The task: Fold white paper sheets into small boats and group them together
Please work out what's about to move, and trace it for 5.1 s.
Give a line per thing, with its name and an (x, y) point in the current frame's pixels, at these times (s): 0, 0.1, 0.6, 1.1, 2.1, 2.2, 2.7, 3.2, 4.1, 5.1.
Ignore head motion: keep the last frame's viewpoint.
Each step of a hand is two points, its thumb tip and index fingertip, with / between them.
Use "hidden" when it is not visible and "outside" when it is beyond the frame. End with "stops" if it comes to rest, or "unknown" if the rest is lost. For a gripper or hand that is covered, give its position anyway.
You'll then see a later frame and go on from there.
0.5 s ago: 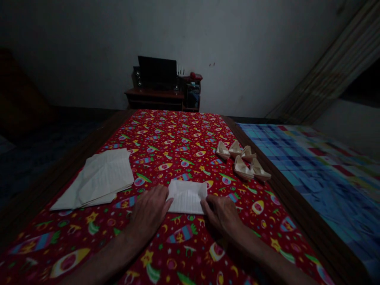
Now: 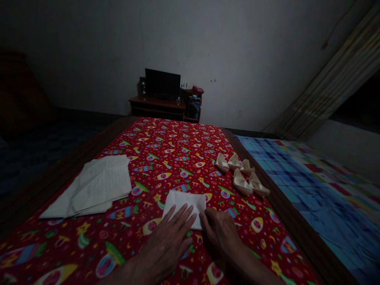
left hand: (189, 239)/(199, 217) (188, 239)/(199, 217) (188, 239)/(199, 220) (188, 239)/(199, 220) (176, 238)/(187, 217) (175, 238)/(185, 215) (180, 215)/(184, 196) (170, 226)/(179, 208) (168, 214)/(180, 207) (175, 218)/(170, 224)
right hand: (203, 213)/(205, 224) (203, 213)/(205, 224) (203, 214)/(205, 225) (203, 214)/(206, 225) (203, 267)/(198, 230) (202, 264)/(198, 229) (198, 256)/(194, 226) (186, 239)/(179, 222) (194, 216)/(187, 211) (202, 216)/(202, 224)

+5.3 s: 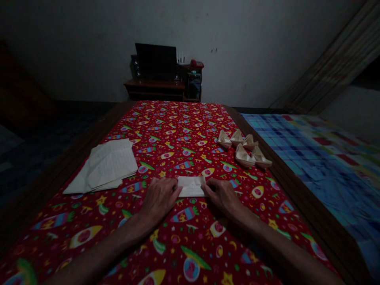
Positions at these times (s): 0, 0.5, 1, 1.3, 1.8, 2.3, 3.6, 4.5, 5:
left hand: (180, 187)/(177, 190) (199, 211)/(206, 191) (192, 213)/(197, 195) (186, 215)/(191, 195) (178, 210)/(185, 196) (175, 202)/(186, 186) (186, 196)/(181, 202) (183, 213)/(198, 200) (177, 218)/(186, 206)
right hand: (205, 185)/(208, 193) (204, 185)/(207, 191) (204, 220)/(198, 197) (207, 217)/(201, 195) (210, 196)/(208, 190) (205, 188)/(206, 191) (202, 197)/(203, 200) (206, 212)/(194, 201) (212, 216)/(201, 206)

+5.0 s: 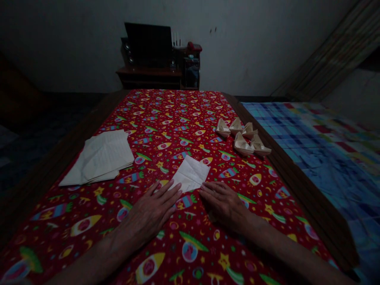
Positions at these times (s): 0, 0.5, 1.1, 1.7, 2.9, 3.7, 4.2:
white lined paper sheet: (190, 175) (190, 175) (193, 183) (190, 180) (186, 176) (189, 175) (191, 178)
left hand: (175, 206)/(184, 195) (181, 198)/(187, 192) (172, 193)/(186, 186) (167, 202)/(187, 189) (168, 204)/(188, 193) (166, 210)/(190, 193) (190, 197)/(196, 179)
right hand: (210, 203)/(199, 194) (204, 172)/(203, 162) (204, 207)/(200, 204) (199, 201)/(193, 197) (194, 182)/(194, 181) (197, 211)/(189, 190) (198, 206)/(190, 191)

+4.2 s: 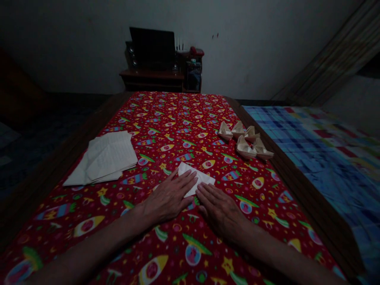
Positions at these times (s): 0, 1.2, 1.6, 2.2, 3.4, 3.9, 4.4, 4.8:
white lined paper sheet: (194, 180) (193, 181) (193, 181) (191, 182) (191, 181) (192, 181) (191, 180) (192, 161)
left hand: (193, 200)/(199, 182) (188, 177)/(188, 168) (186, 176)/(188, 171) (184, 173)/(184, 175) (175, 186)/(180, 178) (184, 180)/(185, 167) (182, 172)/(179, 174) (178, 162)/(181, 163)
right hand: (201, 209)/(193, 193) (205, 185)/(209, 182) (204, 185)/(206, 178) (202, 188)/(201, 188) (205, 191)/(207, 193) (204, 187)/(208, 177) (206, 183)/(207, 182) (205, 162)/(204, 164)

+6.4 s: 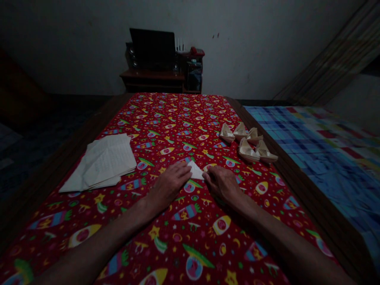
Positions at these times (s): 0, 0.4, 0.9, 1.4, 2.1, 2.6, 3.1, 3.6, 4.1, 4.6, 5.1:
white lined paper sheet: (194, 172) (191, 171) (192, 171) (186, 171) (184, 168) (190, 168) (190, 176) stops
left hand: (185, 181)/(195, 174) (197, 198)/(201, 179) (179, 194)/(186, 178) (167, 183)/(174, 171) (181, 172)/(180, 164) (184, 173)/(187, 173) (182, 176)/(187, 175) (182, 182)/(192, 171) (182, 183)/(192, 172) (188, 189)/(191, 189) (182, 180)/(181, 183)
right hand: (206, 175)/(209, 179) (208, 174)/(207, 171) (211, 190)/(199, 183) (195, 181)/(194, 178) (195, 177)/(193, 175) (198, 171)/(194, 162) (201, 175)/(197, 174) (201, 177)/(198, 175) (200, 180)/(197, 174) (198, 182)/(194, 178) (199, 178)/(198, 180)

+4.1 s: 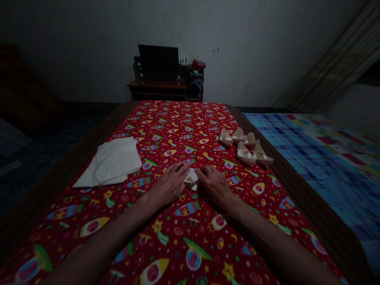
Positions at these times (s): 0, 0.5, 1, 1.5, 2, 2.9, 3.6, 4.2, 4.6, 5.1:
white lined paper sheet: (191, 179) (191, 178) (191, 179) (191, 179) (190, 179) (192, 179) (191, 179) (191, 178) (190, 171) (190, 178)
left hand: (184, 182)/(193, 172) (189, 187)/(192, 188) (183, 180)/(183, 182) (181, 177)/(178, 181) (184, 178)/(178, 179) (192, 195)/(197, 176) (178, 191)/(184, 179) (186, 173)/(181, 180) (186, 163)/(187, 167) (187, 174)/(187, 174)
right hand: (201, 180)/(197, 175) (198, 182)/(195, 178) (199, 177)/(198, 180) (198, 175)/(201, 179) (198, 174)/(201, 177) (199, 174)/(200, 176) (203, 186)/(197, 181) (200, 182)/(197, 178) (195, 172)/(192, 174) (198, 174)/(197, 171)

